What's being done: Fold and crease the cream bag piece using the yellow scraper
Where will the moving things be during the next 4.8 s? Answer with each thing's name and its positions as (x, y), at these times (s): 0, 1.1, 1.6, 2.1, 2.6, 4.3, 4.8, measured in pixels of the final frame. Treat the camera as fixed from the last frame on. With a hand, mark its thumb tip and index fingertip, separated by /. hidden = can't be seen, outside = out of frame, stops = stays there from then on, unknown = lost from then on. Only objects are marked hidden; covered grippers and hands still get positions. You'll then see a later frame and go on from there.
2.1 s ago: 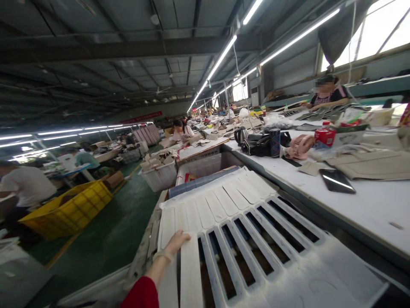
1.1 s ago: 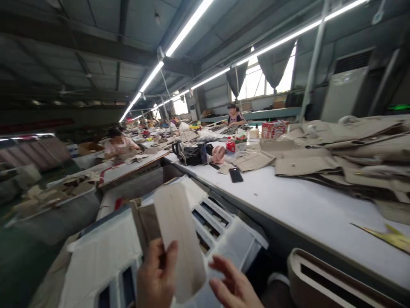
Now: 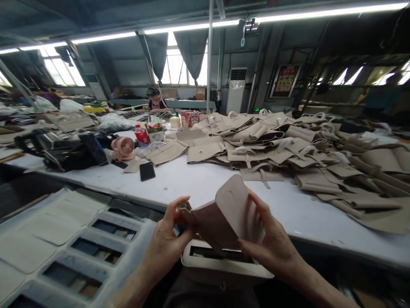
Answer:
cream rounded bag base panel: (240, 210) (213, 257) (215, 249) (222, 250) (211, 251) hidden (232, 257)
beige handbag body: (225, 267) (204, 285) (199, 277) (194, 278) (191, 276) hidden (195, 281)
left hand: (194, 226)/(187, 198) (177, 245)/(195, 239) unknown
right hand: (241, 236)/(248, 192) (231, 268)/(206, 237) (211, 246)/(209, 250) (206, 264)/(198, 254) (199, 261)/(189, 252) unknown

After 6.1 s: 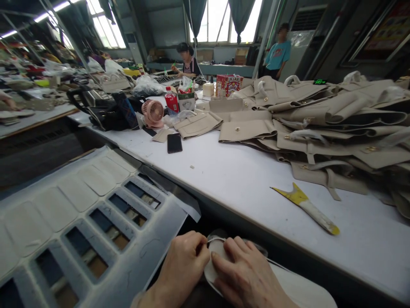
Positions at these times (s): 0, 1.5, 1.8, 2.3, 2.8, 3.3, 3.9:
cream rounded bag base panel: (269, 282) (274, 286) (274, 287) (272, 284) (268, 282) (263, 276) (267, 281)
beige handbag body: (215, 296) (213, 298) (213, 298) (211, 291) (207, 289) (207, 286) (207, 285)
left hand: (202, 246)/(210, 251) (205, 262)/(202, 282) (210, 263)/(203, 272) (202, 239)/(206, 242) (207, 240)/(222, 238) (209, 244)/(220, 239) (212, 249)/(223, 237)
right hand: (217, 278)/(215, 263) (217, 278)/(216, 259) (219, 279)/(217, 264) (216, 282)/(216, 260) (216, 278)/(214, 259) (218, 272)/(212, 258) (216, 281)/(217, 253)

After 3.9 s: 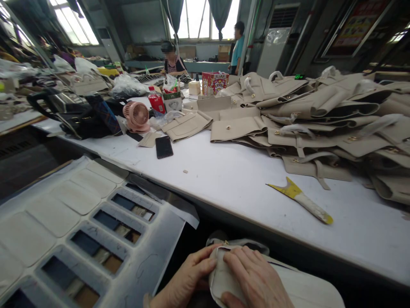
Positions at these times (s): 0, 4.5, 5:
cream rounded bag base panel: (275, 287) (263, 283) (259, 282)
beige handbag body: (215, 301) (260, 256) (255, 255)
left hand: (217, 260)/(226, 244) outside outside
right hand: (224, 294)/(222, 264) outside/(307, 292) outside

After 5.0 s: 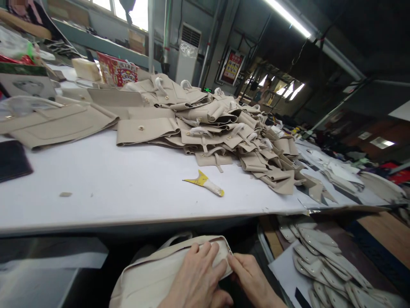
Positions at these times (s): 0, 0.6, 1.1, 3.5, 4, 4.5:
cream rounded bag base panel: (173, 275) (173, 270) (183, 261) (183, 270) (188, 254) (185, 266)
beige handbag body: (170, 252) (171, 248) (179, 247) (178, 246) (180, 236) (178, 242)
left hand: (239, 303)/(226, 272) (231, 298)/(227, 265) (222, 270)/(227, 263) unknown
right hand: (227, 253)/(233, 279) (229, 254)/(232, 267) (229, 250)/(226, 259) (228, 246)/(212, 238) (221, 242)/(208, 230) (212, 240)/(205, 227)

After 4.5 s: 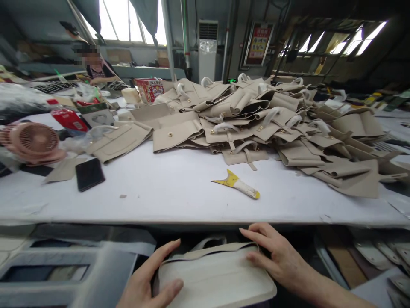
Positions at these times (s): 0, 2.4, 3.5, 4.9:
cream rounded bag base panel: (217, 278) hidden (217, 271) (190, 294)
beige handbag body: (208, 250) hidden (208, 257) (181, 267)

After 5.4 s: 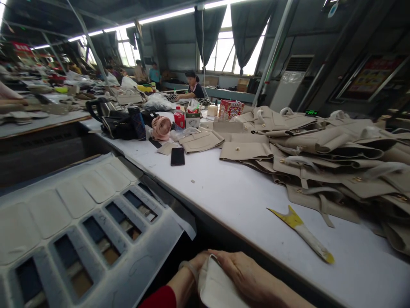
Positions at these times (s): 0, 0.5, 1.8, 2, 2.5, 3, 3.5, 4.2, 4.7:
cream rounded bag base panel: (223, 291) (241, 301) (243, 302) outside outside (251, 307) outside outside outside
beige handbag body: (204, 278) (231, 270) (247, 275) (263, 287) (259, 284) (255, 281) (268, 292) (257, 281) (261, 282)
right hand: (220, 251)/(208, 254) (253, 279)/(236, 263) outside unknown

